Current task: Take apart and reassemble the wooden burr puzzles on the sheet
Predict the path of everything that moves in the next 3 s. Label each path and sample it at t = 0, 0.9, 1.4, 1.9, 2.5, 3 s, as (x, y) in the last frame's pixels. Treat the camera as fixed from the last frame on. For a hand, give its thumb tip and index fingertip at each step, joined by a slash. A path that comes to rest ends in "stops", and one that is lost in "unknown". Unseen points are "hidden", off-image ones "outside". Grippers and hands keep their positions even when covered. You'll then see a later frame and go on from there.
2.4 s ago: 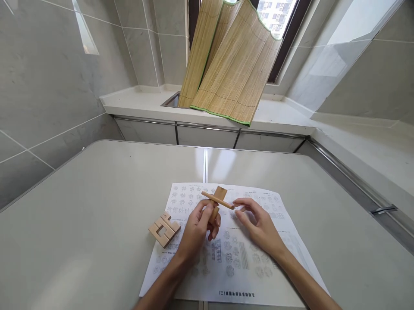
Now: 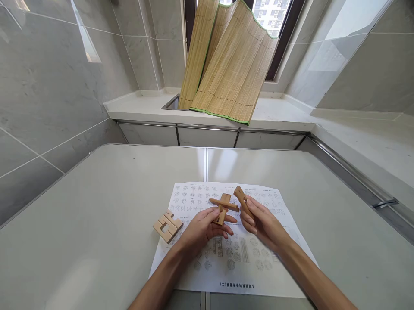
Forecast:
cross-shaped wooden burr puzzle: (224, 206) (225, 210) (227, 210) (230, 214) (230, 210) (242, 192)
notched wooden puzzle slat: (244, 201) (228, 203) (228, 205) (223, 214) (224, 209) hidden
left hand: (224, 208)/(232, 213) (222, 209)/(228, 221) (230, 219)/(232, 233) (231, 226)/(228, 240) (229, 217)/(222, 241) (224, 207)/(228, 227)
right hand: (246, 200)/(235, 199) (239, 209)/(231, 202) (238, 210)/(233, 209) (236, 218)/(234, 218) (238, 216)/(236, 220) (248, 200)/(248, 208)

